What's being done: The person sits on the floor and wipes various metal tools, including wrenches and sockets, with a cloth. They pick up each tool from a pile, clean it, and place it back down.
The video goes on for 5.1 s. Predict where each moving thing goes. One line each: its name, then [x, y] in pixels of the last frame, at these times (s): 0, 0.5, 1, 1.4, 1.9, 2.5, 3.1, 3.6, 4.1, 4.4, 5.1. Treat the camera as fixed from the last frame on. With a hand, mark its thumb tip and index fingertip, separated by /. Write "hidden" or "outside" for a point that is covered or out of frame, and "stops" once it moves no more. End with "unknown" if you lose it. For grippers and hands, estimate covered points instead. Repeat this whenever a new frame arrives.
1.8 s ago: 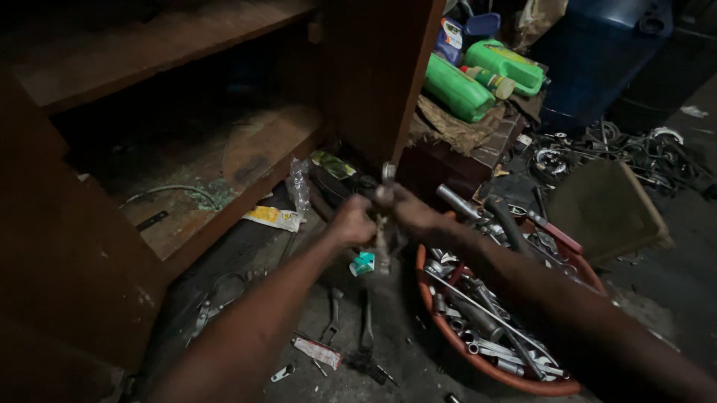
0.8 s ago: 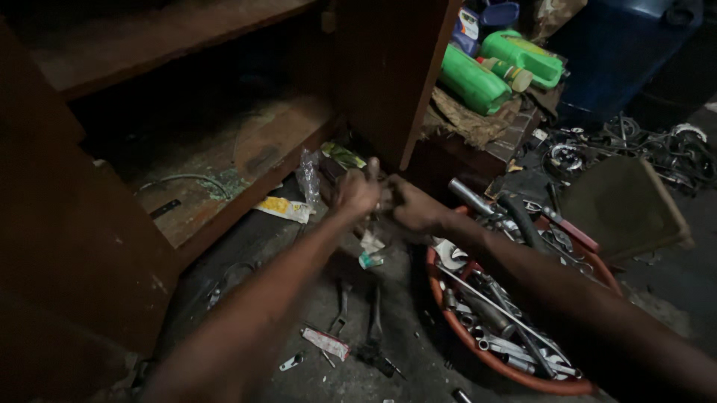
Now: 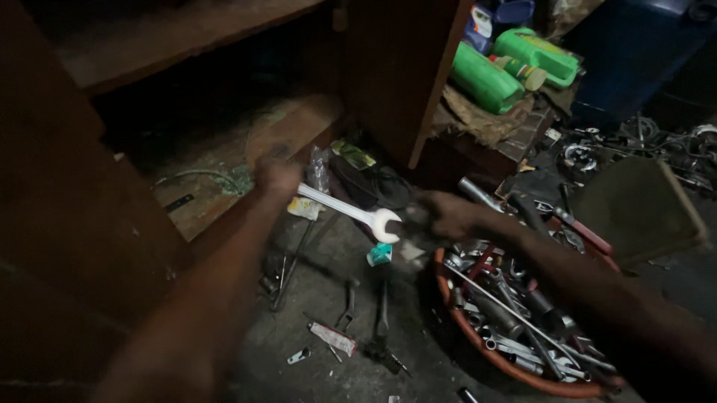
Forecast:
large silver open-end wrench: [336, 204] [350, 201] [360, 207] [346, 212] [358, 215] [357, 219] [460, 208] [638, 352] [638, 352] hidden hidden
dirty beige cloth: [412, 237] [390, 221] [407, 216] [418, 222] [395, 226] [412, 211] [419, 204] [362, 201] [367, 188] [373, 220] [339, 218]
left hand: [302, 168]/[295, 174] [322, 174]/[309, 188] [391, 184]/[384, 197] [386, 202]/[381, 210] [376, 196]/[374, 214] [364, 179]/[375, 188] [412, 189]/[412, 189] [361, 166]/[373, 170] [353, 164]/[368, 164] [377, 177]/[378, 183] [320, 212]/[318, 207]
right hand: [426, 235]/[407, 209] [400, 193]/[411, 188] [404, 180]/[405, 170] [402, 198]/[396, 179] [395, 187]/[380, 183] [413, 156]/[417, 152] [464, 176]/[459, 186] [551, 228]/[562, 220] [502, 191]/[507, 176] [400, 197]/[389, 171] [390, 183]/[370, 175]

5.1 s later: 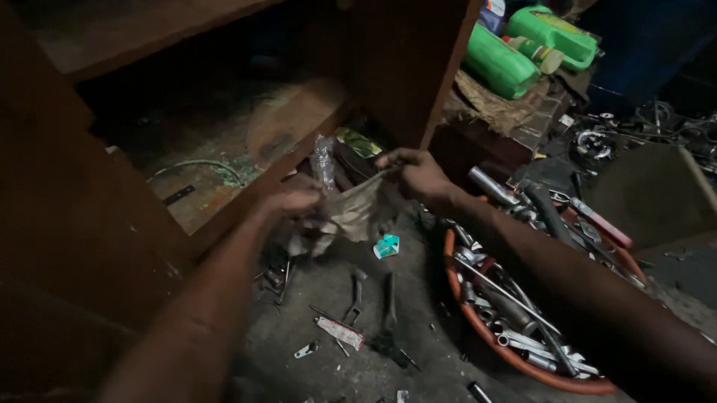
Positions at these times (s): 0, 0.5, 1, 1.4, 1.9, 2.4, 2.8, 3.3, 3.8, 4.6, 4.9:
dirty beige cloth: [347, 210] [377, 191] [329, 219] [327, 205] [298, 208] [357, 195] [350, 204] [353, 193] [350, 176] [373, 180] [355, 171]
short dark bent metal tool: [356, 296] [356, 296] [356, 296] [358, 302] [383, 202] [374, 196] [369, 201] [362, 201] [366, 197] [396, 182] [382, 189]
left hand: [328, 205]/[325, 198] [368, 184]/[369, 176] [335, 148]/[333, 158] [303, 201]/[326, 200] [290, 197]/[305, 196] [354, 165]/[371, 171] [333, 171]/[356, 177] [347, 166]/[361, 177] [332, 151]/[364, 161] [352, 148]/[366, 143] [329, 147]/[346, 139]
right hand: [401, 174]/[380, 165] [392, 153]/[383, 149] [381, 250]/[382, 237] [358, 278]/[367, 273] [389, 195]/[389, 170] [375, 193]/[374, 196] [377, 193]/[381, 208] [362, 196]/[357, 208] [369, 193]/[366, 192] [418, 183]/[410, 179] [394, 193]/[381, 185]

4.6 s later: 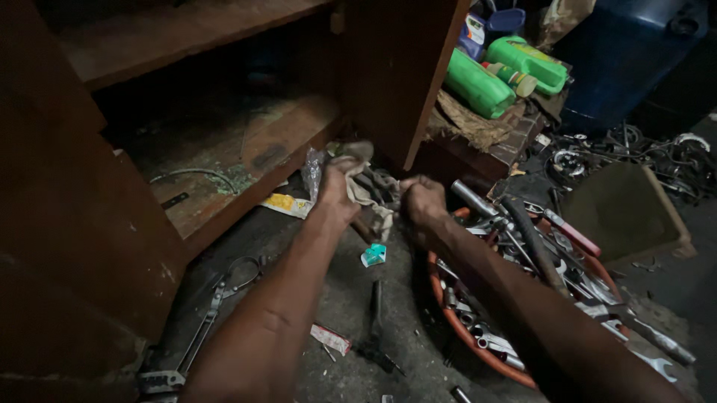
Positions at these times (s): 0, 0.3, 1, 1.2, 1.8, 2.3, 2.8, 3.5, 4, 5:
dirty beige cloth: [364, 188] [348, 180] [379, 177] [406, 170] [334, 152] [354, 190] [337, 196] [313, 222] [295, 218] [346, 221]
short dark bent metal tool: [387, 188] [373, 194] [402, 189] [436, 202] hidden hidden hidden hidden hidden hidden
orange-handled pliers: [414, 205] [414, 205] [414, 205] [414, 205] [414, 205] [414, 205] [414, 205] [414, 205] [400, 220] [374, 188]
left hand: [346, 157]/[358, 153] [323, 155]/[339, 149] [377, 153]/[384, 155] [409, 159]/[411, 170] [303, 122]/[329, 115] [313, 140]/[344, 135] [300, 159]/[343, 164] [299, 184]/[329, 191] [262, 184]/[309, 191] [352, 191]/[367, 204]
right hand: [406, 191]/[399, 188] [384, 200]/[372, 192] [388, 217]/[397, 183] [423, 220]/[424, 197] [557, 220]/[573, 240] [460, 202]/[473, 196] [376, 229]/[386, 228] [379, 244]/[387, 232] [396, 245]/[398, 240] [373, 192]/[370, 195]

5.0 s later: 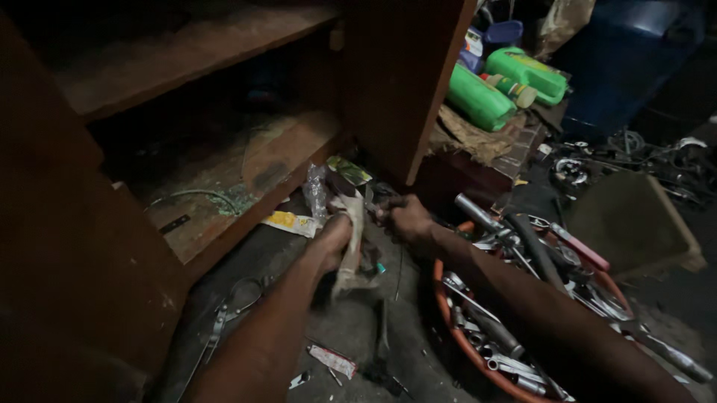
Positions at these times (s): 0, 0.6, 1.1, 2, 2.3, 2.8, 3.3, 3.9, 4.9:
dirty beige cloth: [351, 241] [364, 249] [352, 260] [373, 197] [372, 252] [362, 236] [353, 256] [296, 240] [339, 235]
orange-handled pliers: [379, 208] [386, 188] [427, 170] [393, 202] [404, 182] [376, 222] [373, 241] hidden [528, 239]
left hand: [356, 210]/[371, 222] [358, 204]/[369, 213] [346, 215]/[369, 226] [386, 212]/[383, 220] [373, 214]/[384, 225] [355, 182]/[351, 183] [327, 189]/[324, 206] [266, 197]/[287, 199] [349, 190]/[357, 205]
right hand: [378, 210]/[375, 214] [388, 191]/[397, 214] [418, 175]/[418, 183] [392, 204]/[402, 212] [423, 179]/[426, 201] [368, 222]/[381, 228] [367, 240]/[375, 250] [567, 213]/[569, 214] [358, 235]/[357, 218]

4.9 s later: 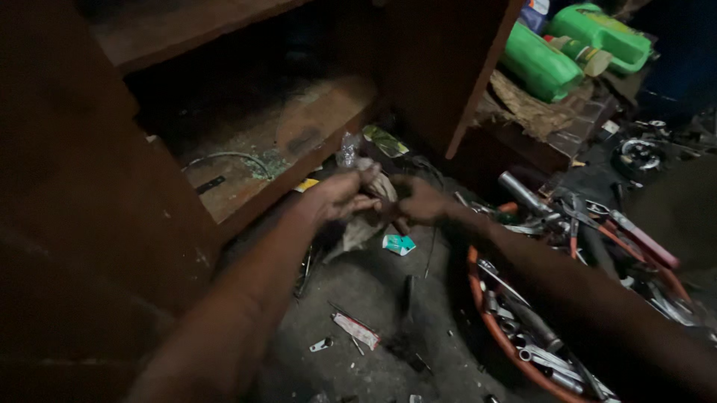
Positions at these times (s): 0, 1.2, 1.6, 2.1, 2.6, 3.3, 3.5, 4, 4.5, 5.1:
dirty beige cloth: [365, 210] [417, 243] [428, 241] [415, 227] [350, 206] [364, 209] [377, 204] [434, 199] [384, 197] [467, 162]
long dark socket wrench: [306, 269] [302, 239] [302, 183] [326, 221] [349, 183] [344, 174] [346, 177] [336, 192] [362, 193] [380, 192]
small dark tool with silver socket: hidden [312, 243] [320, 253] [331, 268] [385, 250] stops
left hand: [379, 164]/[386, 180] [301, 245]/[294, 255] [302, 166]/[289, 179] [323, 178]/[315, 187] [360, 152]/[339, 166] [339, 142]/[315, 166] [330, 139]/[317, 150] [322, 124]/[309, 151] [402, 146]/[381, 167] [368, 225]/[353, 212]
right hand: [385, 212]/[385, 194] [409, 221]/[412, 212] [416, 229]/[422, 222] [406, 205]/[410, 193] [350, 184]/[358, 154] [367, 205]/[381, 173] [371, 211]/[384, 177] [438, 203]/[445, 174] [377, 176]/[374, 153] [444, 183]/[457, 153]

